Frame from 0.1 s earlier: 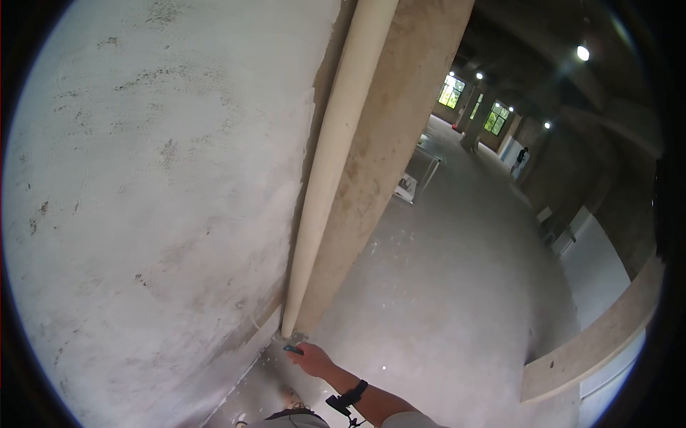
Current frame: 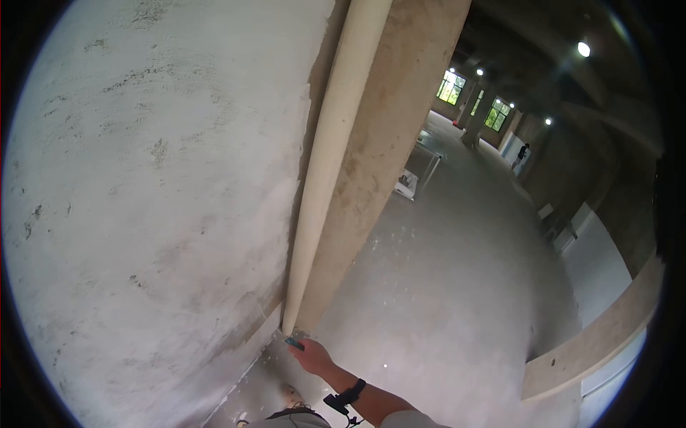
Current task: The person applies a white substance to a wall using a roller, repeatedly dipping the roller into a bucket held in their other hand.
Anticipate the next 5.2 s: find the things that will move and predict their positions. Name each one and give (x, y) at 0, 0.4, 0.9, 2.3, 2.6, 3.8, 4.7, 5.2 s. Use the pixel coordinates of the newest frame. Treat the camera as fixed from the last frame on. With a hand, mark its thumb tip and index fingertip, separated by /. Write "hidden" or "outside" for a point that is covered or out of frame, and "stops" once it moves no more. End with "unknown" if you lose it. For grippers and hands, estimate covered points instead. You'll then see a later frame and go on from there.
small paint roller with blue handle: hidden (268, 322) (242, 352) (263, 336) (240, 382) (248, 370) (281, 325) (272, 338)

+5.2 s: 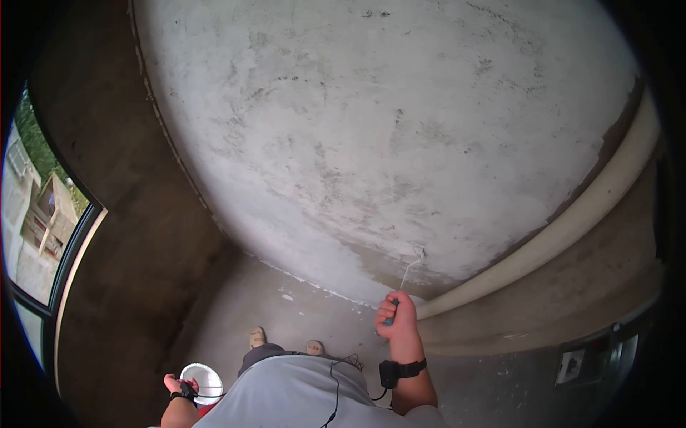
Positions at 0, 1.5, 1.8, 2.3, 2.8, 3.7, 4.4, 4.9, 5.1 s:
small paint roller with blue handle: (404, 277) (432, 260) (447, 248) (445, 253) (438, 266) (409, 242) (419, 282) (390, 263) (369, 246)
right hand: (393, 294)/(397, 301) (429, 294)/(426, 297) (440, 287)/(435, 290) (437, 291)/(433, 293) (430, 294)/(427, 298) (404, 286)/(398, 294) (409, 297)/(408, 302) (385, 296)/(383, 303) (367, 282)/(363, 288)

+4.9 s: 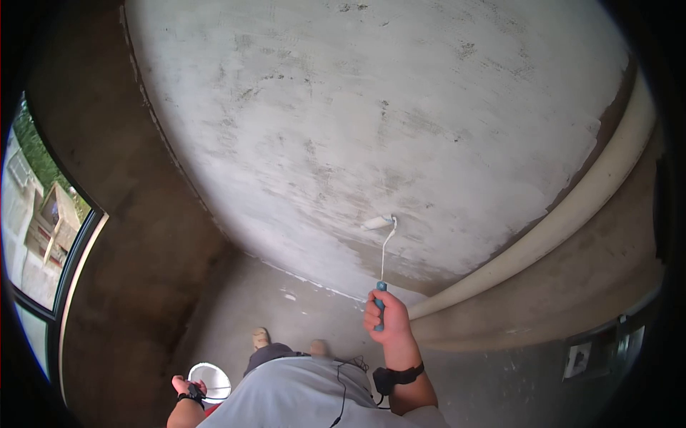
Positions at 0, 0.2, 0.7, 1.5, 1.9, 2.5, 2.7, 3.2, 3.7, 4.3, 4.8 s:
small paint roller with blue handle: (383, 258) (360, 241) (389, 261) (401, 257) (354, 225) (339, 208) (362, 234) (448, 285) (472, 255) (439, 274) (421, 295)
small white paint bucket: (209, 383) (207, 385) (206, 383) (203, 376) (190, 369) (183, 361) (190, 362) (203, 363) (203, 365) (206, 384) (206, 383)
left hand: (184, 378)/(191, 378) (180, 377)/(186, 376) (180, 374)/(186, 379) (177, 366)/(185, 371) (165, 366)/(171, 365) (163, 363)/(168, 361) (166, 360)/(172, 359) (181, 349)/(190, 352) (175, 352)/(185, 356) (172, 366)/(181, 370) (176, 371)/(187, 378)
right hand: (379, 292)/(377, 299) (359, 277)/(356, 284) (382, 292)/(381, 297) (396, 291)/(392, 298) (350, 267)/(345, 273) (336, 252)/(334, 256) (362, 273)/(361, 277) (437, 308)/(433, 310) (464, 292)/(453, 289) (431, 300)/(426, 301) (416, 316)/(413, 319)

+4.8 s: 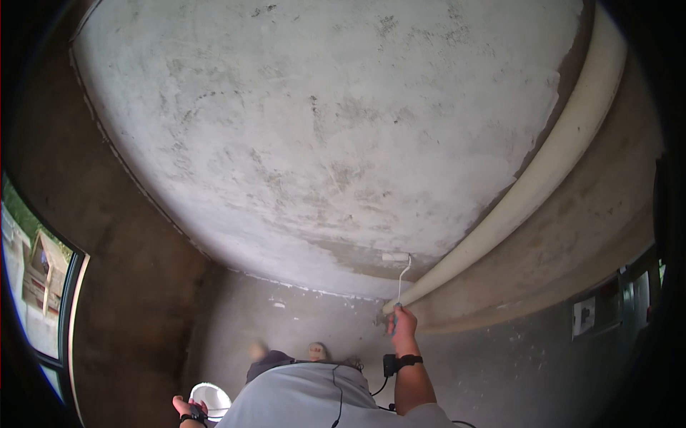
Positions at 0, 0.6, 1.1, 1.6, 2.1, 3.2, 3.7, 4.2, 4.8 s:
small paint roller with blue handle: (400, 284) (395, 255) (382, 214) (291, 165) (268, 178) (281, 196) (210, 151) (205, 152) (299, 220)
small white paint bucket: (210, 402) (212, 396) (204, 395) (188, 379) (182, 370) (186, 379) (186, 379) (174, 364) (186, 372)
left hand: (180, 396)/(192, 400) (179, 389)/(188, 389) (181, 390)/(184, 387) (170, 376)/(174, 373) (168, 368)/(170, 369) (170, 378)/(172, 379) (170, 376)/(173, 376) (160, 363)/(161, 364) (167, 364)/(171, 366)
right hand: (398, 306)/(396, 309) (395, 287)/(391, 286) (382, 251)/(378, 248) (298, 208)/(299, 205) (275, 217)/(276, 215) (293, 233)/(295, 231) (216, 186)/(219, 183) (210, 186)/(214, 184) (309, 255)/(312, 258)

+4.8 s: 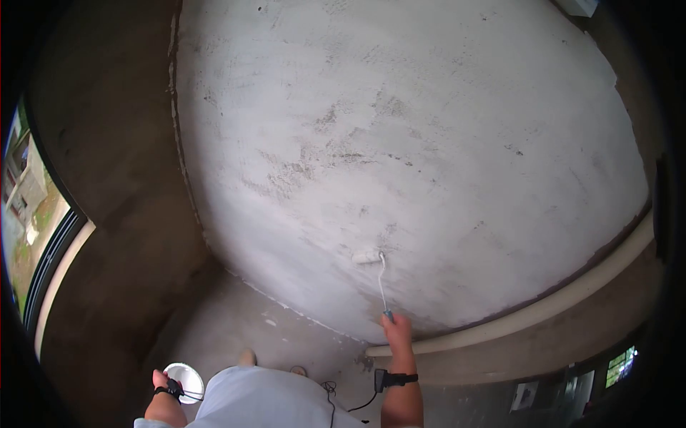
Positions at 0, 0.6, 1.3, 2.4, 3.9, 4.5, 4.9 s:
small paint roller with blue handle: (382, 282) (393, 304) (343, 257) (302, 216) (398, 309) (327, 266) (275, 240)
small white paint bucket: (183, 383) (187, 376) (171, 374) (184, 404) (194, 391) (182, 399) (171, 389)
left hand: (161, 370)/(166, 373) (166, 365)/(170, 368) (151, 364)/(157, 367) (160, 394)/(167, 395) (170, 382)/(177, 385) (159, 387)/(166, 390) (150, 383)/(156, 385)
right hand: (385, 316)/(384, 318) (395, 335)/(394, 337) (345, 291)/(346, 297) (322, 256)/(312, 262) (407, 338)/(398, 341) (342, 299)/(335, 304) (288, 270)/(282, 276)

